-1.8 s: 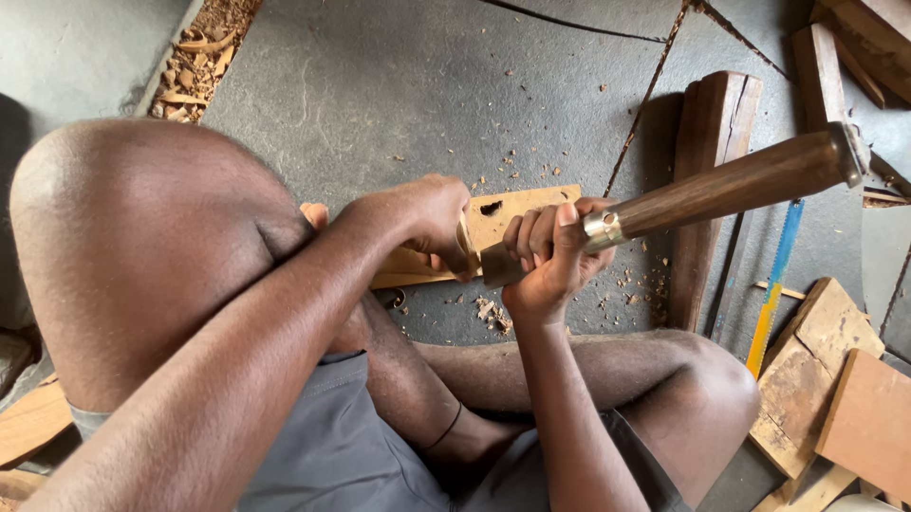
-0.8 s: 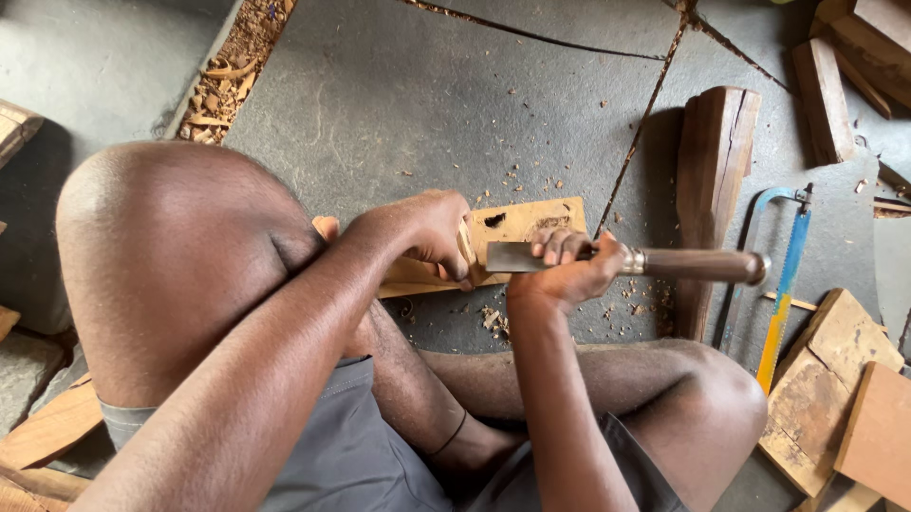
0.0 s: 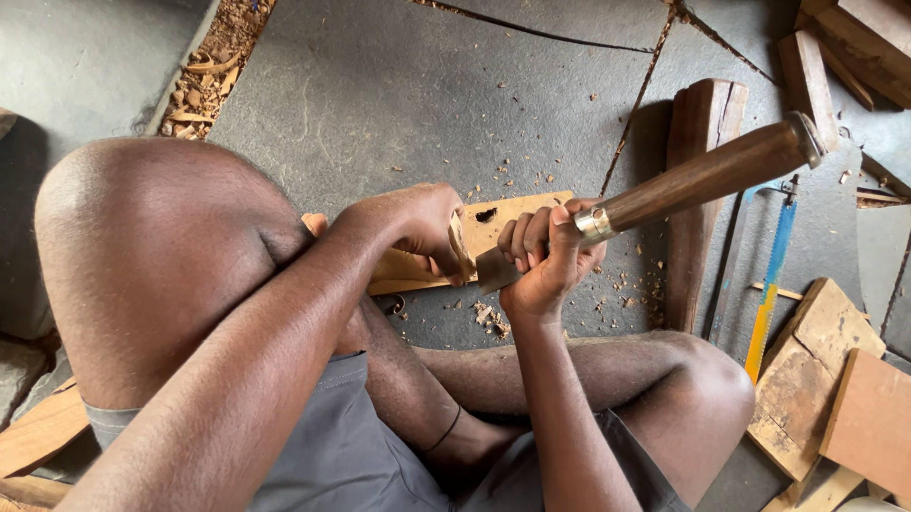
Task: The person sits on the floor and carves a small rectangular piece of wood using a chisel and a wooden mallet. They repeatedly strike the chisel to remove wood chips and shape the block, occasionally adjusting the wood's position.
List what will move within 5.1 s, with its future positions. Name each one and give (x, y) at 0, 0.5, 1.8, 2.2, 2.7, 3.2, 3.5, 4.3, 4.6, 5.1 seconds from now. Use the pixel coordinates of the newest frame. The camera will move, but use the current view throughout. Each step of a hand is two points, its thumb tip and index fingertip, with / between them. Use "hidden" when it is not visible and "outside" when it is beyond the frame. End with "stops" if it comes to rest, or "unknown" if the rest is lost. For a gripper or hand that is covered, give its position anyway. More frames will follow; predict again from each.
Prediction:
wooden-handled chisel: (643, 203) (636, 209) (642, 189) (635, 197) (634, 199) (636, 200) (635, 202) (643, 247) (672, 254) (639, 212)
left hand: (453, 287)/(451, 263) (452, 287)/(449, 259) (451, 292)/(441, 263) (454, 286)/(449, 257) (451, 282)/(450, 248) (444, 285)/(447, 250) (445, 284)/(445, 258) (453, 285)/(442, 249) (453, 289)/(453, 238) (446, 288)/(451, 241)
right hand: (559, 208)/(561, 217) (553, 209)/(558, 213) (555, 202)/(564, 201) (552, 209)/(558, 206) (552, 210)/(559, 212) (554, 210)/(557, 219) (554, 208)/(560, 207) (573, 227)/(575, 237) (630, 224)/(610, 249) (556, 214)/(560, 219)

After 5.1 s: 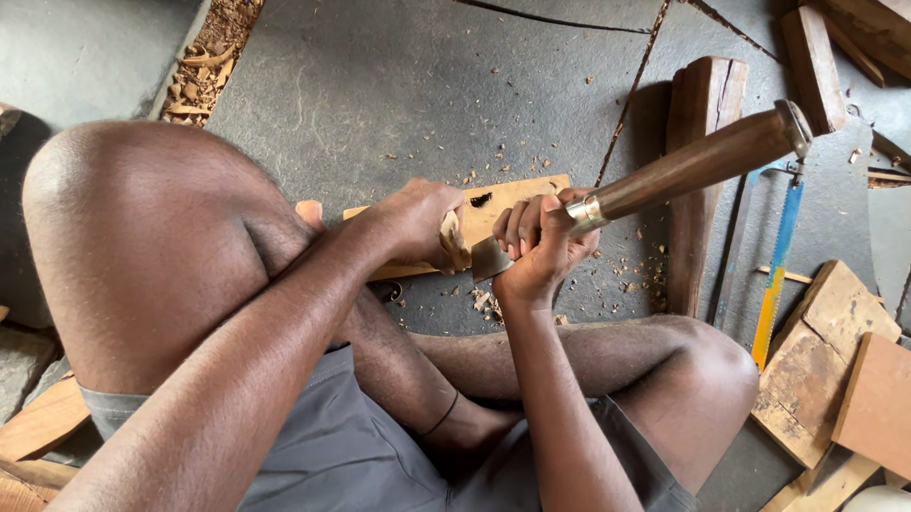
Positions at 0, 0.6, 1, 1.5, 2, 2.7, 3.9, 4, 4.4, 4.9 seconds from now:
wooden-handled chisel: (632, 195) (642, 213) (635, 223) (652, 199) (625, 201) (629, 237) (640, 209) stops
small carved wood piece: (453, 239) (461, 246) (458, 244) (454, 244) (453, 240) (454, 244) (458, 248) (460, 250) stops
left hand: (447, 278)/(452, 232) (461, 272)/(449, 236) (456, 268)/(453, 232) (456, 266)/(455, 226) (457, 265)/(452, 225) (458, 248)/(450, 220) (442, 246)/(458, 219) (438, 251)/(454, 224) stops
right hand: (549, 200)/(554, 204) (563, 201)/(571, 212) (579, 212)/(569, 231) (569, 191)/(571, 208) (542, 203)/(551, 205) (593, 210)/(567, 238) (582, 194)/(580, 219) (579, 193)/(578, 215) (587, 195)/(576, 223) (585, 197)/(584, 213)

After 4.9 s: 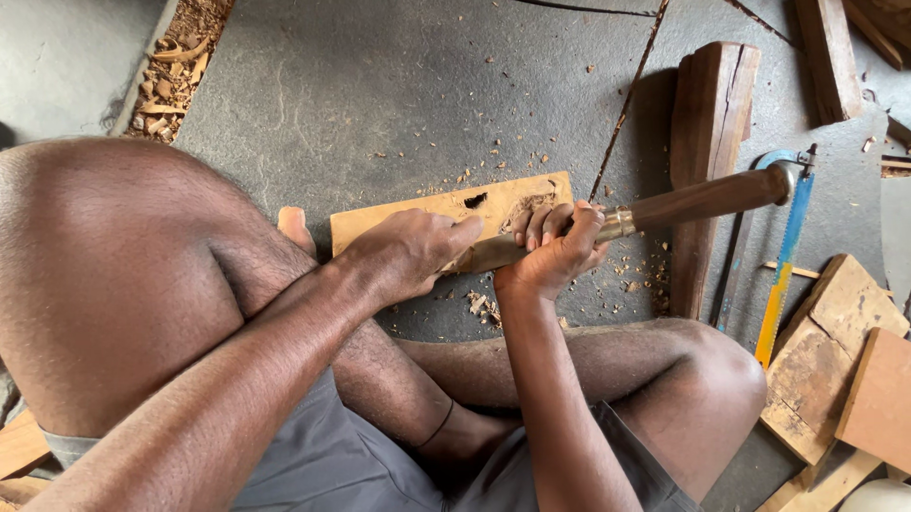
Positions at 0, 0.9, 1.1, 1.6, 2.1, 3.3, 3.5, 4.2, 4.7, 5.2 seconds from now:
wooden-handled chisel: (641, 216) (666, 229) (652, 228) (654, 224) (643, 215) (643, 204) (639, 208) (651, 223) (645, 211) (680, 235)
small carved wood piece: (455, 260) (465, 250) (455, 247) (461, 245) (461, 247) (463, 245) (457, 246) (462, 244) (456, 241) (447, 232)
left hand: (432, 263)/(459, 237) (441, 261)/(448, 241) (445, 255)/(442, 224) (438, 256)/(440, 224) (426, 261)/(450, 222) (425, 262)/(450, 233) (426, 256)/(445, 228) (430, 257)/(451, 215) (423, 262)/(447, 235) (435, 247)/(435, 227)
right hand: (582, 202)/(581, 218) (594, 209)/(600, 215) (578, 209)/(591, 214) (581, 205)/(594, 210) (574, 198)/(575, 216) (571, 185)/(565, 216) (574, 192)/(571, 216) (585, 197)/(577, 229) (580, 192)/(574, 212) (642, 199)/(618, 223)

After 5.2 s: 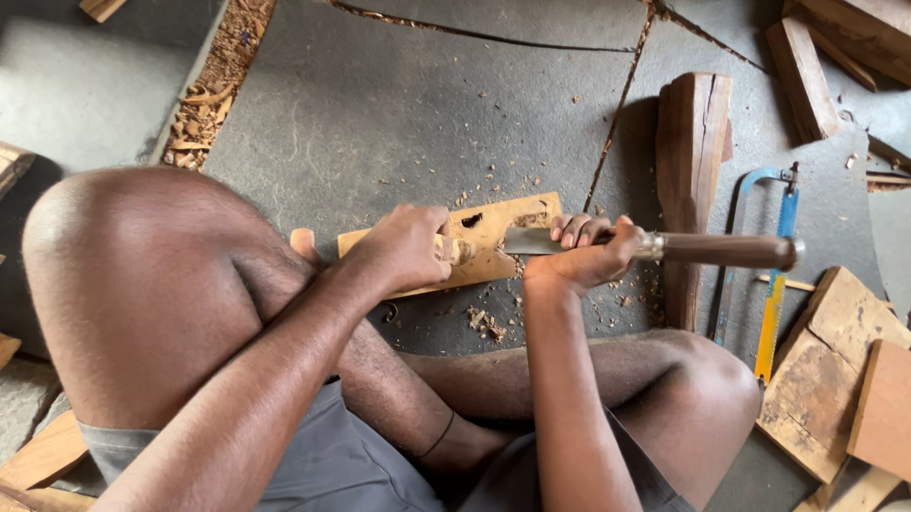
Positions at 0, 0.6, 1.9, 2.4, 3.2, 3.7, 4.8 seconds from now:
wooden-handled chisel: (663, 247) (627, 199) (644, 211) (630, 205) (628, 208) (631, 222) (628, 225)
left hand: (439, 264)/(439, 246) (443, 271)/(444, 245) (454, 272)/(447, 251) (455, 287)/(443, 253) (459, 286)/(445, 256) stops
right hand: (628, 216)/(606, 238) (565, 211)/(566, 201) (564, 211)/(569, 218) (554, 209)/(558, 217) (558, 206)/(559, 218) (559, 206)/(557, 221) (550, 221)/(558, 225)

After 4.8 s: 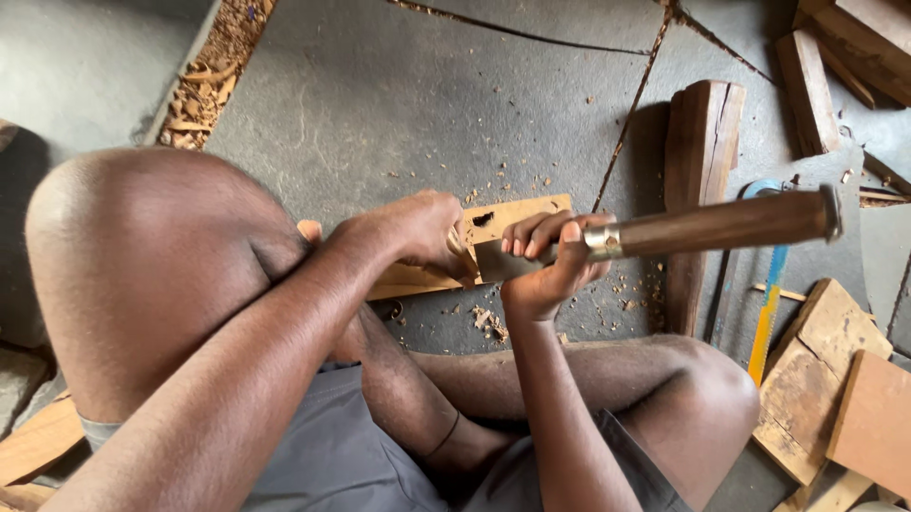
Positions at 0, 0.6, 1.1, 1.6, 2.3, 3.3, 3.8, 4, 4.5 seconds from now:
wooden-handled chisel: (649, 235) (679, 236) (645, 209) (635, 230) (653, 231) (637, 195) (630, 240) (641, 254) (624, 262)
left hand: (471, 293)/(448, 261) (470, 296)/(454, 256) (459, 297)/(458, 250) (467, 283)/(451, 258) (448, 254)/(468, 224) (455, 250)/(467, 219) (458, 278)/(473, 222) (438, 264)/(467, 217) (446, 272)/(457, 228)
right hand: (568, 227)/(574, 230) (611, 217)/(594, 239) (582, 210)/(568, 233) (582, 217)/(569, 234) (597, 218)/(583, 241) (582, 198)/(605, 180) (579, 211)/(610, 214) (602, 225)/(607, 238) (588, 235)/(581, 244)

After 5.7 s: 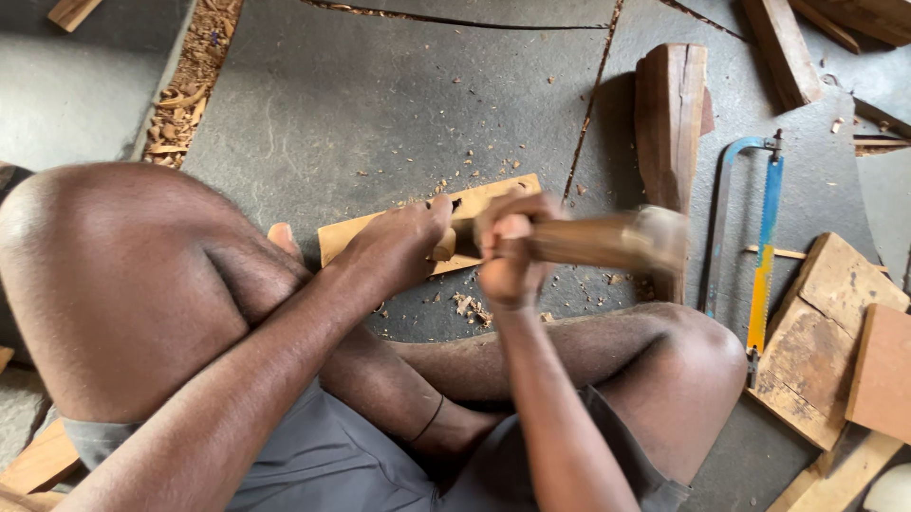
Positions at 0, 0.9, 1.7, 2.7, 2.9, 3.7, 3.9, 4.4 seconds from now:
wooden-handled chisel: (564, 240) (580, 242) (599, 232) (590, 224) (538, 224) (580, 228) (540, 224) (545, 228)
right hand: (509, 212)/(502, 221) (531, 215)/(522, 221) (548, 208)/(539, 219) (539, 204)/(532, 212) (498, 209)/(495, 217) (530, 210)/(525, 219) (494, 211)/(496, 218) (504, 215)/(502, 220)

